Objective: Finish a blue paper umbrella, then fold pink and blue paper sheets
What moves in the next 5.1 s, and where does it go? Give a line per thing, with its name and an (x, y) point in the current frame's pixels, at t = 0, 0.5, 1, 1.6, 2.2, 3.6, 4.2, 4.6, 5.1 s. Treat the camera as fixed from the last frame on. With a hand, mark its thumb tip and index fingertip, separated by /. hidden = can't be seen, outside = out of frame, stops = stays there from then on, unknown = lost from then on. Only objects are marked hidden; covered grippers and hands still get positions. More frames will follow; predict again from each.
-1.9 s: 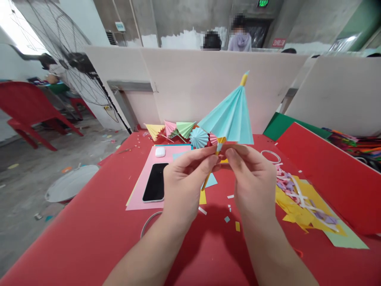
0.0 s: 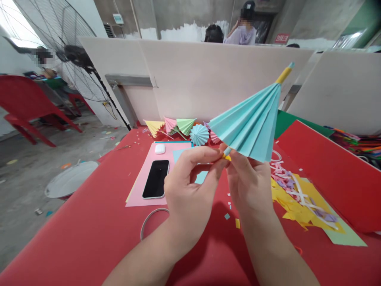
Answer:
blue paper umbrella with yellow stick: (251, 127) (253, 127) (240, 121) (237, 123) (239, 122) (239, 120) (239, 120) (246, 118) (236, 124)
left hand: (223, 163)/(219, 155) (222, 166)/(226, 155) (221, 159)/(221, 149) (219, 158)/(225, 149) (219, 160)/(224, 149) (218, 157)/(222, 144) (221, 158)/(228, 149) (227, 162)/(229, 154) (214, 149)/(210, 147)
right hand: (231, 150)/(231, 141) (229, 152)/(230, 151) (226, 147)/(223, 144) (223, 147)/(222, 143) (226, 147)/(227, 143) (228, 145)/(228, 143) (229, 144)/(225, 141) (234, 141)/(229, 143) (224, 145)/(219, 143)

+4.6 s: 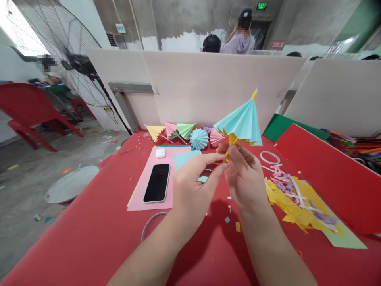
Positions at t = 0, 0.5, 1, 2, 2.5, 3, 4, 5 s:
blue paper umbrella with yellow stick: (241, 126) (233, 131) (194, 157) (201, 190) (203, 199) (202, 200) hidden hidden
orange utility knife: hidden hidden hidden (272, 232) (274, 238) (260, 271) (256, 264) (253, 260)
left hand: (224, 166)/(227, 159) (213, 154)/(209, 152) (175, 139)/(182, 132) (214, 214)/(210, 218) (216, 223)/(211, 218) (214, 216)/(209, 222) (213, 213)/(208, 218) (211, 213)/(208, 219)
right hand: (231, 147)/(226, 149) (222, 150)/(217, 148) (205, 169)/(195, 170) (264, 210)/(262, 203) (268, 238)/(261, 218) (243, 251)/(232, 226) (234, 249)/(224, 226) (233, 248)/(223, 225)

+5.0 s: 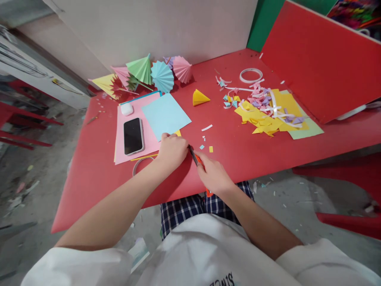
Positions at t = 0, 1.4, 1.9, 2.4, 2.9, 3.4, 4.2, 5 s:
blue paper umbrella with yellow stick: hidden hidden hidden hidden (164, 158) (175, 172) (180, 181) (181, 177)
orange utility knife: (199, 164) (200, 171) (200, 172) (215, 161) (226, 122) (228, 135) stops
left hand: (183, 146)/(183, 152) (184, 148)/(182, 154) (183, 148)/(182, 155) (181, 143)/(181, 147) (161, 140)/(160, 137) (151, 156)/(150, 153) (160, 172)/(154, 174) (145, 180)/(149, 164)
right hand: (201, 164)/(194, 152) (200, 169)/(192, 152) (201, 171)/(193, 154) (216, 161)/(211, 142) (215, 138)/(216, 127) (185, 170)/(178, 170) (191, 176)/(177, 174) (191, 173)/(181, 163)

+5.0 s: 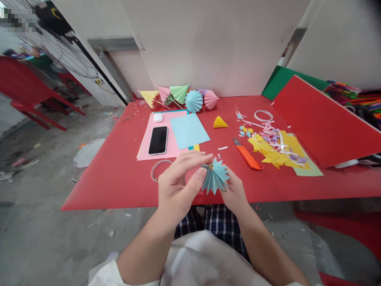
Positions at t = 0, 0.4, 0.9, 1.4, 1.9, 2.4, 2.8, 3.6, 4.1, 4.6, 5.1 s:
blue paper umbrella with yellow stick: (215, 176) (217, 175) (226, 173) (225, 172) (223, 170) (214, 169) (209, 168) (204, 165) (202, 167) (204, 166) (207, 164)
left hand: (203, 168)/(214, 158) (200, 167)/(207, 160) (193, 166)/(202, 160) (197, 165)/(207, 165) (203, 159)/(209, 148) (200, 148)/(201, 146) (201, 148)/(202, 146) (199, 147)/(202, 144) (199, 146)/(202, 148) (197, 146)/(199, 147) (181, 144)/(190, 138)
right hand: (214, 179)/(209, 169) (222, 181)/(212, 174) (236, 178)/(226, 172) (237, 178)/(227, 173) (231, 178)/(223, 178) (219, 177)/(218, 181) (215, 176)/(212, 180) (208, 177)/(205, 181) (206, 177)/(203, 180) (207, 177)/(207, 182) (210, 175)/(210, 182)

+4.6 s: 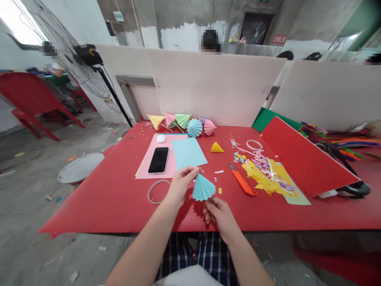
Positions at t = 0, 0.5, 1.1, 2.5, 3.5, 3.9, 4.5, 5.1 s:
orange utility knife: (242, 181) (242, 181) (242, 181) (242, 181) (235, 185) (224, 198) (224, 199) (220, 200)
left hand: (199, 169)/(199, 170) (184, 166)/(191, 161) (195, 174)/(196, 165) (204, 174)/(204, 174) (205, 181)/(202, 184) stops
right hand: (205, 200)/(205, 205) (208, 197)/(208, 205) (210, 195)/(209, 207) (202, 200)/(193, 203) (236, 185)/(233, 174) (220, 199)/(216, 186) (218, 201)/(216, 187) (216, 204)/(215, 187)

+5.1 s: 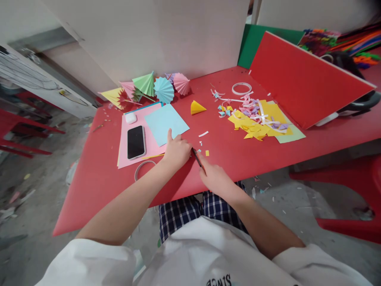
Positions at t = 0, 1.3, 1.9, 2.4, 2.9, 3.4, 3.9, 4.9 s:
orange utility knife: (201, 165) (201, 170) (201, 171) (202, 170) (219, 158) (214, 141) (215, 144) (215, 144)
left hand: (187, 148)/(187, 153) (188, 149)/(187, 153) (188, 149)/(187, 154) (188, 150)/(187, 155) (189, 147)/(188, 151) (190, 153)/(193, 154) (193, 155)/(197, 155) (181, 150)/(182, 149)
right hand: (201, 168)/(199, 152) (198, 170)/(197, 151) (199, 174)/(198, 154) (200, 177)/(199, 156) (217, 159)/(215, 142) (209, 150)/(208, 140) (203, 152)/(200, 157) (233, 119)/(230, 120)

